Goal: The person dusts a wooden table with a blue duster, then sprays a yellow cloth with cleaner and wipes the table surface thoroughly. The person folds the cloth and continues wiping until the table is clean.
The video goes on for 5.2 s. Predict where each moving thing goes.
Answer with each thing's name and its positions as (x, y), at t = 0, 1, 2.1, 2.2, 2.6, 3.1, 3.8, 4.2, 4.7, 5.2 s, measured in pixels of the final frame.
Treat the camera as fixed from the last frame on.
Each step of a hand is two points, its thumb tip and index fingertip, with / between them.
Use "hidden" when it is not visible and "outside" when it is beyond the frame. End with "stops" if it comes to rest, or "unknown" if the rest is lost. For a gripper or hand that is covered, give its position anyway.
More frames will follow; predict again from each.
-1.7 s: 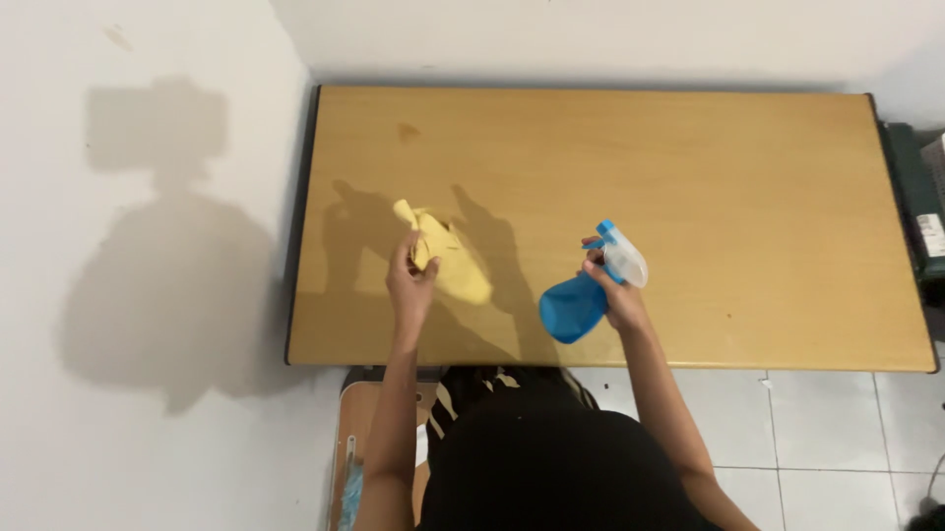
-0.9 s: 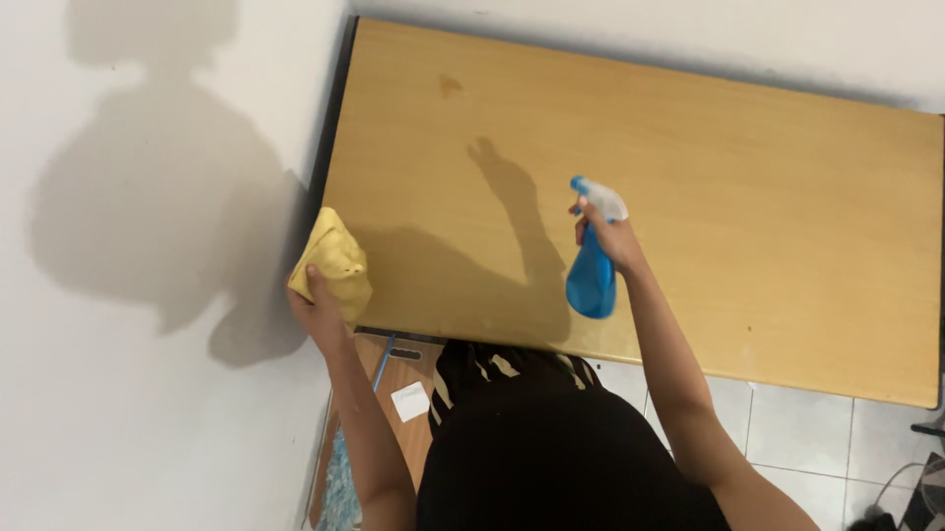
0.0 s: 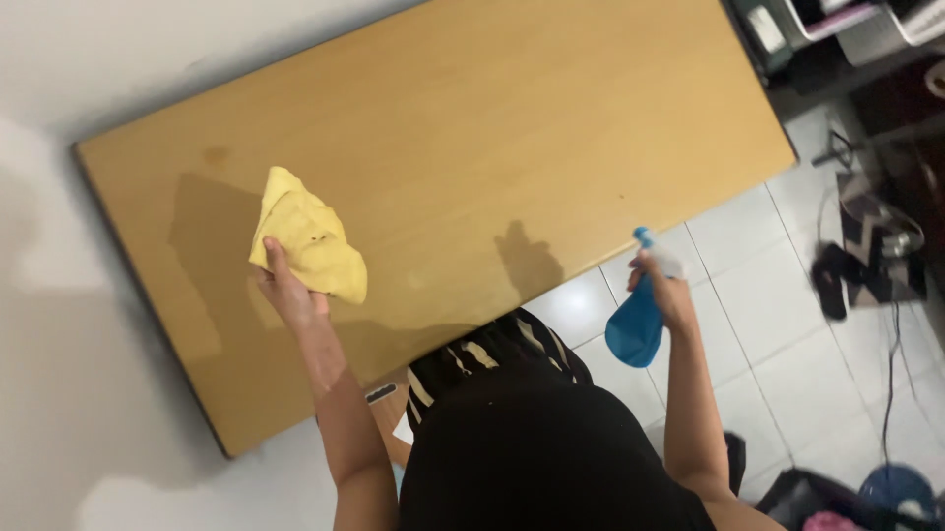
yellow cloth: (307, 237) (409, 191) (104, 526) (95, 505) (199, 308) (415, 184) (478, 139) (501, 113) (491, 131) (507, 158)
blue spray bottle: (642, 305) (720, 343) (218, 364) (221, 360) (242, 351) (269, 339) stops
left hand: (267, 242)/(265, 229) (379, 186)/(372, 174) outside outside (143, 365)/(143, 324) (364, 189)/(382, 169) (482, 135)/(466, 108) (438, 153)/(423, 127) (412, 180)/(399, 164) (438, 129)/(415, 117)
right hand: (642, 250)/(633, 265) (729, 293)/(714, 302) (206, 396)/(190, 340) (210, 393)/(190, 334) (302, 242)/(293, 223) (454, 170)/(453, 167) (532, 107)/(545, 92) (572, 56)/(585, 39) (594, 108)/(596, 99) (588, 125)/(600, 113)

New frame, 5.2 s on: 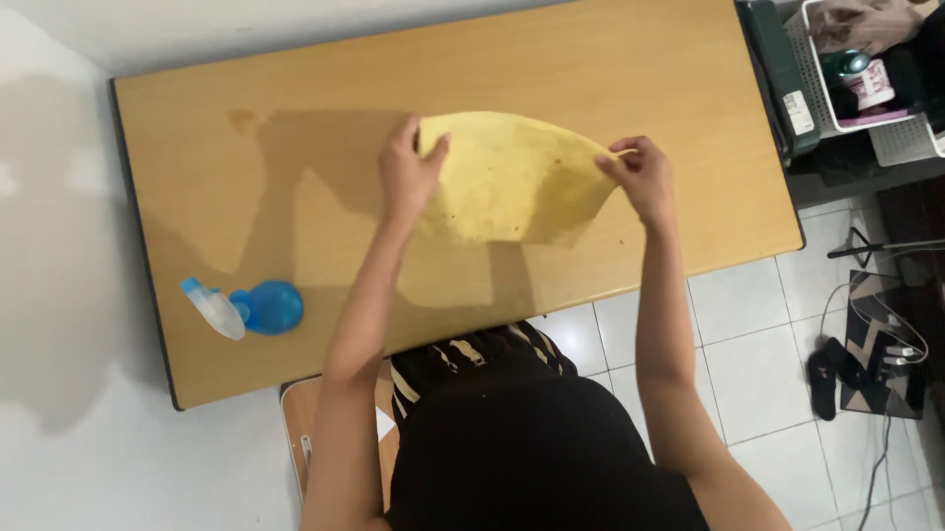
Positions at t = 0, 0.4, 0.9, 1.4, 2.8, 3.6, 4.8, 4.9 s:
yellow cloth: (512, 177) (495, 148) (497, 174) (481, 169) (465, 208) (478, 220) (553, 92) (545, 108)
left hand: (450, 137)/(431, 122) (538, 183)/(528, 146) (460, 171)/(456, 150) (446, 200)/(458, 167) (475, 253)/(461, 210) (465, 247)/(468, 230) (524, 112)/(541, 88) (513, 131)/(530, 107)
right hand: (597, 162)/(611, 153) (524, 161)/(529, 135) (534, 151)/(532, 137) (540, 186)/(545, 168) (477, 247)/(461, 213) (469, 250)/(461, 216) (541, 121)/(551, 80) (535, 144)/(539, 101)

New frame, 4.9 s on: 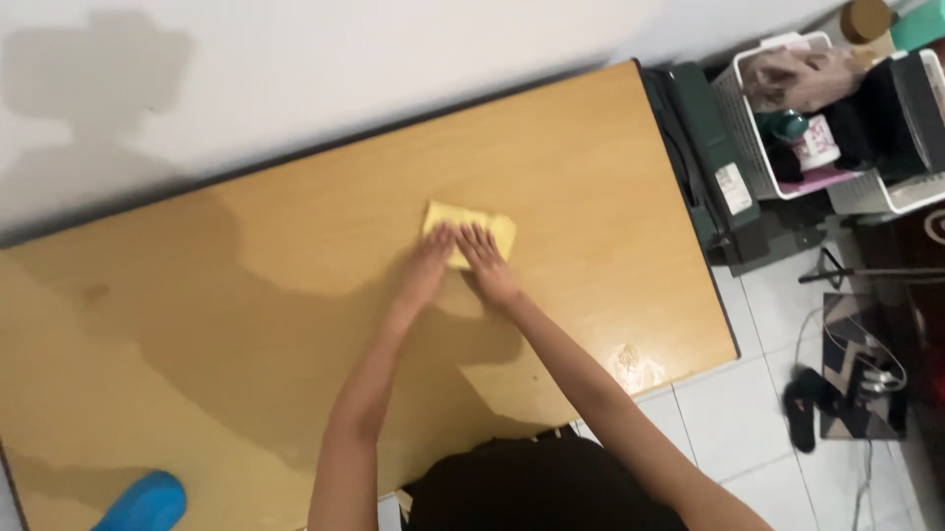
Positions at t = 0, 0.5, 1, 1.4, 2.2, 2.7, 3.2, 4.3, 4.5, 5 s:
yellow cloth: (470, 232) (507, 218) (537, 177) (530, 255) (596, 107) (540, 102) (520, 163) (594, 377) (682, 353) (700, 336)
left hand: (438, 256)/(453, 228) (492, 240)/(500, 211) (512, 197)/(528, 169) (506, 273)/(519, 248) (567, 126)/(589, 103) (495, 120)/(526, 95) (493, 197)/(509, 162) (558, 390)/(593, 371) (640, 361)/(682, 345) (650, 328)/(692, 330)
right hand: (463, 274)/(459, 232) (499, 250)/(503, 216) (534, 209)/(530, 174) (522, 288)/(524, 253) (585, 138)/(597, 101) (525, 137)/(531, 96) (520, 200)/(512, 162) (600, 411)/(603, 378) (693, 393)/(700, 356) (679, 366)/(699, 334)

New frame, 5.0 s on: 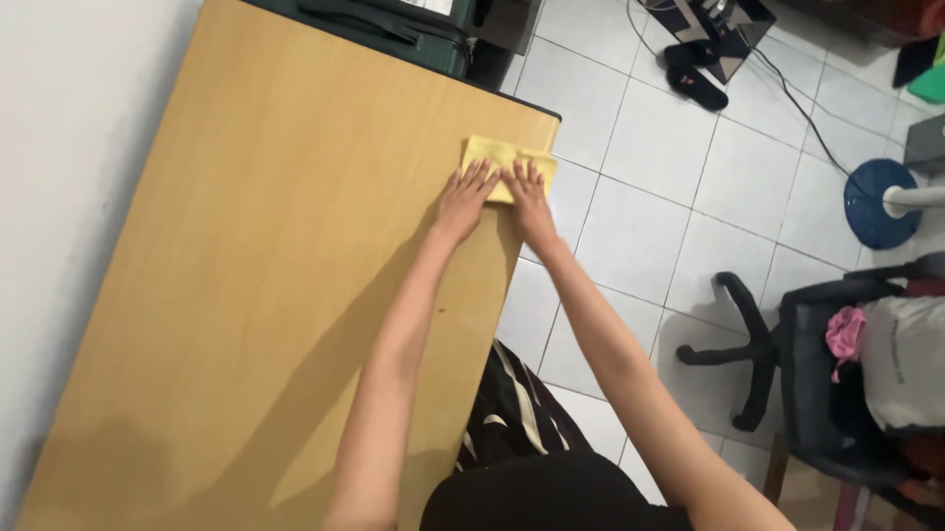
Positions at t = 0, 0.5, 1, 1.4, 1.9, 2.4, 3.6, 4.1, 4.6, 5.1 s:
yellow cloth: (508, 165) (471, 303) (535, 137) (513, 154) (385, 89) (248, 76) (346, 328) (206, 189) (191, 218) (219, 286)
left hand: (472, 196)/(499, 166) (450, 332)/(477, 302) (504, 157)/(525, 131) (484, 164)/(505, 148) (351, 111)/(370, 89) (215, 111)/(223, 79) (354, 357)/(338, 342) (213, 220)/(193, 195) (148, 254)/(147, 218) (234, 322)/(203, 301)
right hand: (520, 201)/(502, 166) (499, 332)/(482, 302) (530, 174)/(534, 135) (490, 177)/(509, 145) (387, 128)/(381, 78) (250, 116)/(226, 62) (376, 338)/(339, 331) (240, 208)/(201, 183) (201, 242)/(170, 213) (250, 311)/(200, 295)

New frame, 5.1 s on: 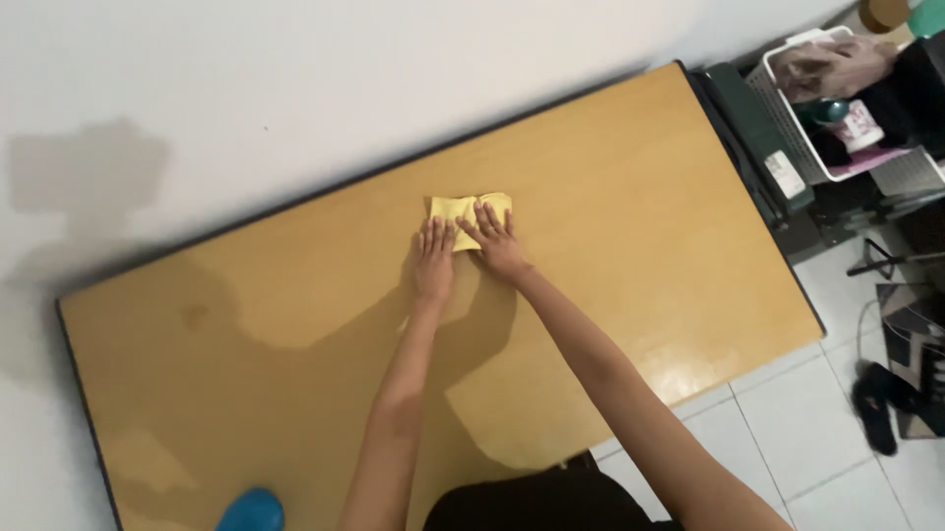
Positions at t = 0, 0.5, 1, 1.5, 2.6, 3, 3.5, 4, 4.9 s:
yellow cloth: (470, 218) (507, 308) (500, 251) (530, 336) (541, 131) (541, 131) (597, 229) (526, 198) (578, 254)
left hand: (448, 249)/(449, 218) (490, 333)/(499, 300) (477, 278)/(491, 243) (515, 359)/(520, 326) (531, 153)/(534, 119) (522, 159)/(534, 128) (577, 248)/(594, 223) (499, 217)/(517, 194) (548, 266)/(572, 244)
right hand: (468, 253)/(457, 214) (510, 350)/(503, 305) (499, 284)/(497, 245) (533, 373)/(527, 333) (535, 155)/(538, 123) (541, 161)/(537, 129) (589, 254)/(601, 222) (516, 224)/(526, 191) (561, 274)/(578, 245)

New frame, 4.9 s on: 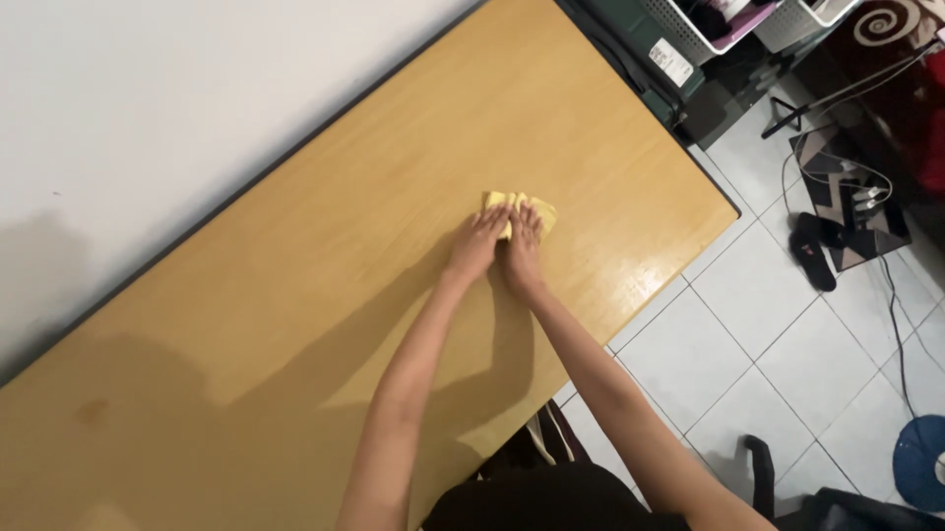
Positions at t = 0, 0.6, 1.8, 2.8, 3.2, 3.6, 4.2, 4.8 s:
yellow cloth: (517, 214) (442, 283) (502, 237) (641, 171) (621, 85) (535, 29) (408, 172) (451, 163)
left hand: (489, 234)/(508, 204) (435, 326)/(433, 287) (472, 261)/(487, 235) (616, 189)/(634, 159) (588, 101)/(610, 72) (498, 46)/(517, 14) (387, 209)/(390, 175) (433, 178)/(434, 150)
right hand: (505, 239)/(514, 205) (447, 323)/(434, 283) (491, 272)/(494, 232) (621, 193)/(646, 161) (597, 107)/(618, 72) (515, 52)/(524, 11) (409, 212)/(391, 169) (440, 196)/(437, 158)

